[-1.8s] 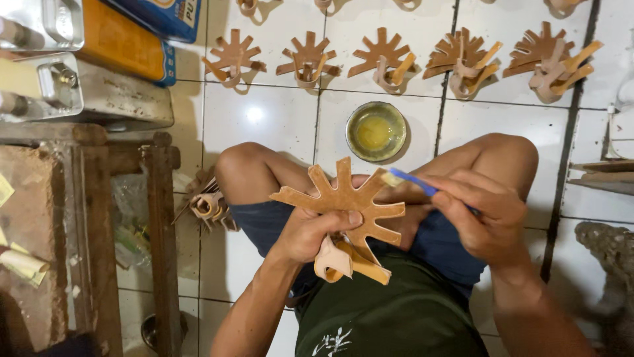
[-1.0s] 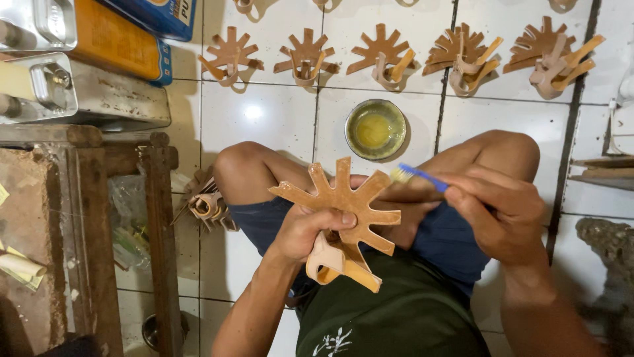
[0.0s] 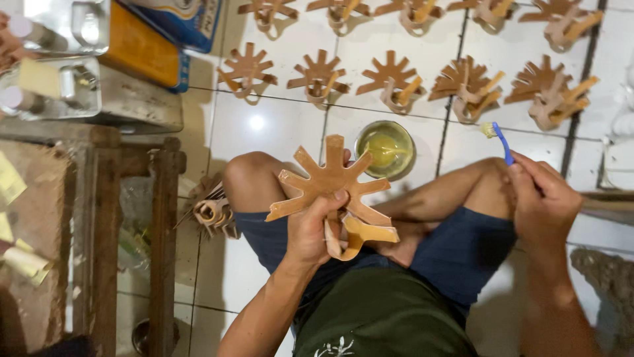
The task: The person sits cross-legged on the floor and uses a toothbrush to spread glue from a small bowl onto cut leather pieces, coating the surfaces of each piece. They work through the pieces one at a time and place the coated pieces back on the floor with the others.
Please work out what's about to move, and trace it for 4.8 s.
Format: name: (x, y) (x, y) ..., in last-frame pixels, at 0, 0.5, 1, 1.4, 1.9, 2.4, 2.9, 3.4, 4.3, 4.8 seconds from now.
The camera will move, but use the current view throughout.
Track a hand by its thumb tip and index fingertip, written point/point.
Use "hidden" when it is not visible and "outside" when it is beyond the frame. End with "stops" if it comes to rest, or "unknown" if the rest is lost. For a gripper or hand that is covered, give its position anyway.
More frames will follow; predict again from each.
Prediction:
blue toothbrush: (506, 154) (431, 181) (463, 174) (432, 196) (485, 154) (436, 183) (436, 185) (410, 203) (549, 181) (401, 197)
tan star-shaped leather piece with strap: (335, 195) (342, 200) (335, 194) (340, 193) (335, 186) (333, 181) (337, 181) (311, 186) (303, 175) (375, 148)
left hand: (341, 195)/(343, 157) (346, 206)/(350, 173) (339, 189)/(348, 165) (345, 188)/(352, 161) (343, 184)/(364, 170) (340, 171)/(373, 190) (344, 175)/(368, 168) (351, 189)/(340, 182) (333, 172)/(329, 161) (375, 147)/(397, 144)
right hand: (512, 171)/(508, 160) (437, 185)/(435, 169) (473, 184)/(471, 165) (439, 199)/(435, 181) (490, 174)/(490, 156) (444, 194)/(443, 177) (449, 196)/(445, 181) (424, 214)/(419, 199) (558, 200)/(540, 184) (396, 195)/(395, 179)

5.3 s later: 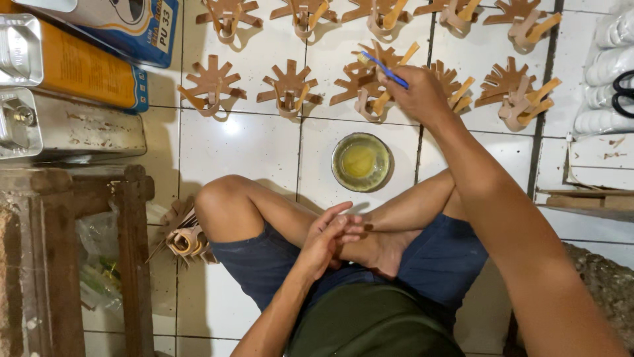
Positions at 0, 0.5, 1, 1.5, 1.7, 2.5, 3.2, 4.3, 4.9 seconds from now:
blue toothbrush: (389, 73) (368, 89) (382, 117) (388, 195) (372, 202) (389, 204) (412, 210) (432, 192) (414, 198)
tan star-shaped leather piece with strap: (380, 77) (366, 82) (366, 88) stops
tan star-shaped leather piece with strap: (185, 237) (185, 237) (185, 237) (186, 248) (189, 256) (339, 216) (356, 225) (365, 206) (350, 207)
left hand: (345, 212)/(355, 198) (346, 209)/(356, 196) (208, 216)/(206, 204) (173, 249)/(175, 233) (166, 255)/(159, 239) (352, 238)/(348, 230) (368, 238)/(356, 242) (345, 239)/(340, 209) (328, 216)/(322, 197)
right hand: (372, 73)/(380, 78) (352, 95)/(356, 95) (367, 118)/(367, 107) (373, 195)/(371, 183) (359, 205)/(352, 194) (364, 219)/(358, 212) (374, 215)/(374, 214) (395, 204)/(400, 201) (381, 204)/(384, 204)

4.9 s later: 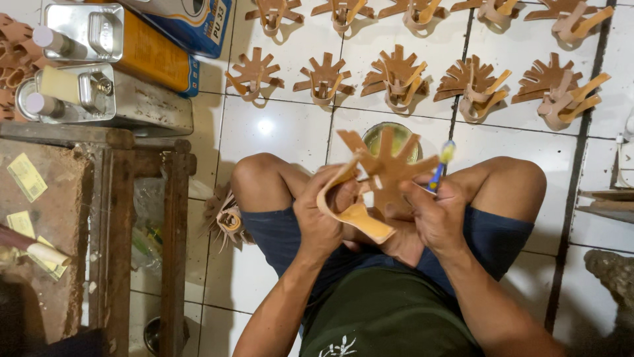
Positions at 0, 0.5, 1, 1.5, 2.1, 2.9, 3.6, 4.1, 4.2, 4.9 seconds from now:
blue toothbrush: (438, 177) (429, 180) (423, 182) (410, 196) (419, 198) (399, 213) (404, 212) (432, 162) (423, 155) (496, 150)
tan star-shaped leather piece with strap: (374, 183) (366, 241) (369, 240) (374, 236) (363, 250) (364, 249) (352, 240) (345, 236) (346, 228) (314, 195)
left hand: (352, 183)/(348, 166) (369, 201)/(379, 192) (370, 195)/(377, 195) (375, 198)/(378, 197) (368, 201)/(376, 209) (367, 210)/(375, 212) (346, 193)/(357, 199) (339, 193)/(349, 193) (335, 191)/(339, 184) (287, 168)/(288, 156)
right hand: (404, 181)/(407, 182) (405, 188)/(397, 188) (397, 193)/(390, 191) (388, 196)/(386, 188) (386, 212)/(382, 206) (385, 211)/(388, 203) (410, 221)/(400, 202) (437, 171)/(434, 153) (427, 162)/(422, 147) (497, 158)/(496, 145)

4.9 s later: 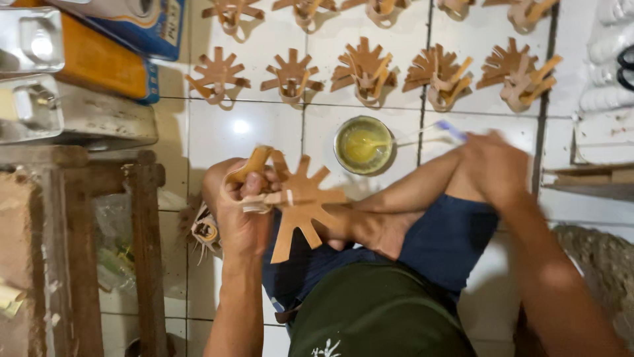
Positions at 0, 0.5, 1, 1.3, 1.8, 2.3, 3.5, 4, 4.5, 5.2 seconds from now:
blue toothbrush: (464, 137) (415, 184) (424, 185) (453, 142) (405, 190) (414, 195) (443, 173) (424, 175) (428, 170) (370, 146)
tan star-shaped leather piece with strap: (287, 198) (350, 230) (346, 236) (347, 221) (353, 228) (355, 233) (330, 225) (333, 223) (347, 198) (306, 211)
left hand: (257, 173)/(258, 160) (349, 185)/(356, 169) (350, 189)/(358, 170) (343, 195)/(339, 173) (343, 217)/(359, 198) (346, 223)/(363, 204) (326, 216)/(341, 207) (322, 215)/(348, 214) (294, 198)/(316, 172) (316, 210)/(318, 203)
right hand: (465, 145)/(463, 132) (421, 188)/(419, 169) (427, 188)/(422, 172) (461, 153)/(458, 137) (415, 193)/(408, 177) (426, 193)/(418, 177) (454, 182)/(447, 166) (438, 181)/(430, 169) (402, 181)/(402, 176) (371, 151)/(370, 148)

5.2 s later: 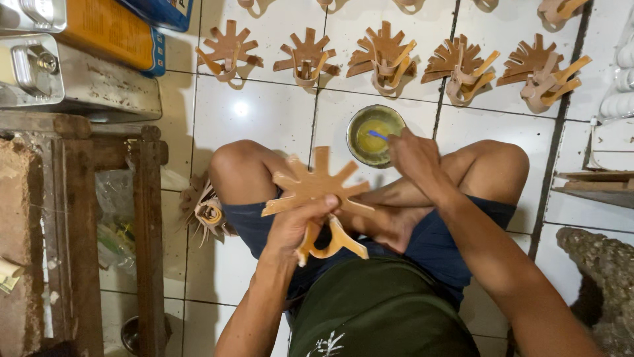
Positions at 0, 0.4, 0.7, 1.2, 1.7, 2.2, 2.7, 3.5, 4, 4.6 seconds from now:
blue toothbrush: (386, 138) (505, 135) (457, 176) (431, 178) (501, 148) (434, 182) (486, 144) (478, 151) (444, 172) (465, 149)
tan star-shaped leather piece with strap: (319, 200) (322, 197) (341, 201) (338, 205) (327, 190) (340, 190) (332, 186) (334, 180) (334, 167) (327, 167)
left hand: (329, 200)/(331, 193) (337, 196)/(342, 180) (364, 212)/(373, 177) (361, 213)/(368, 176) (354, 191)/(351, 154) (368, 186)/(363, 144) (356, 183)/(354, 147) (351, 181)/(348, 142) (355, 162)/(376, 170) (353, 160)/(376, 177)
right hand: (387, 143)/(385, 139) (510, 140)/(509, 127) (470, 184)/(466, 167) (442, 186)/(434, 171) (501, 165)/(493, 149) (442, 183)/(440, 165) (484, 159)/(482, 140) (483, 166)/(475, 152) (449, 185)/(449, 169) (470, 162)/(469, 146)

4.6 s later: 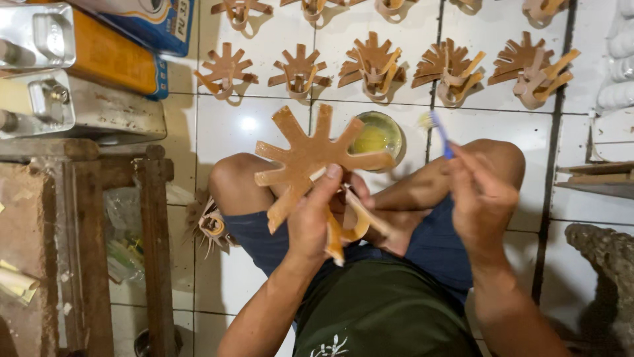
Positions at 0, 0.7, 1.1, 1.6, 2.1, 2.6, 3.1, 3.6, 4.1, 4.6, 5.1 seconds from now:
blue toothbrush: (447, 148) (405, 185) (420, 186) (455, 197) (357, 129) (281, 62) (360, 120) (375, 166) (376, 187) (399, 163) (430, 144)
tan star-shaped leather piece with strap: (319, 174) (303, 174) (301, 173) (305, 160) (349, 97) (300, 62) stops
tan star-shaped leather piece with strap: (211, 222) (211, 222) (211, 222) (211, 222) (211, 222) (211, 222) (211, 210) (189, 222) (325, 190) (352, 188) (357, 177)
left hand: (334, 165)/(358, 180) (340, 175)/(331, 177) (334, 172)/(326, 174) (318, 158)/(323, 152) (314, 148)/(321, 127) (325, 151)/(334, 133) (206, 215)/(196, 192) (167, 225)/(161, 214) (312, 178)/(311, 163) (352, 204)/(352, 190) (349, 201)/(354, 189)
right hand: (453, 160)/(451, 145) (414, 192)/(410, 177) (431, 193)/(425, 179) (424, 199)/(432, 187) (346, 132)/(344, 129) (263, 65)/(263, 56) (342, 119)/(342, 107) (355, 166)/(352, 159) (354, 197)/(349, 179) (375, 178)/(372, 171) (409, 159)/(395, 153)

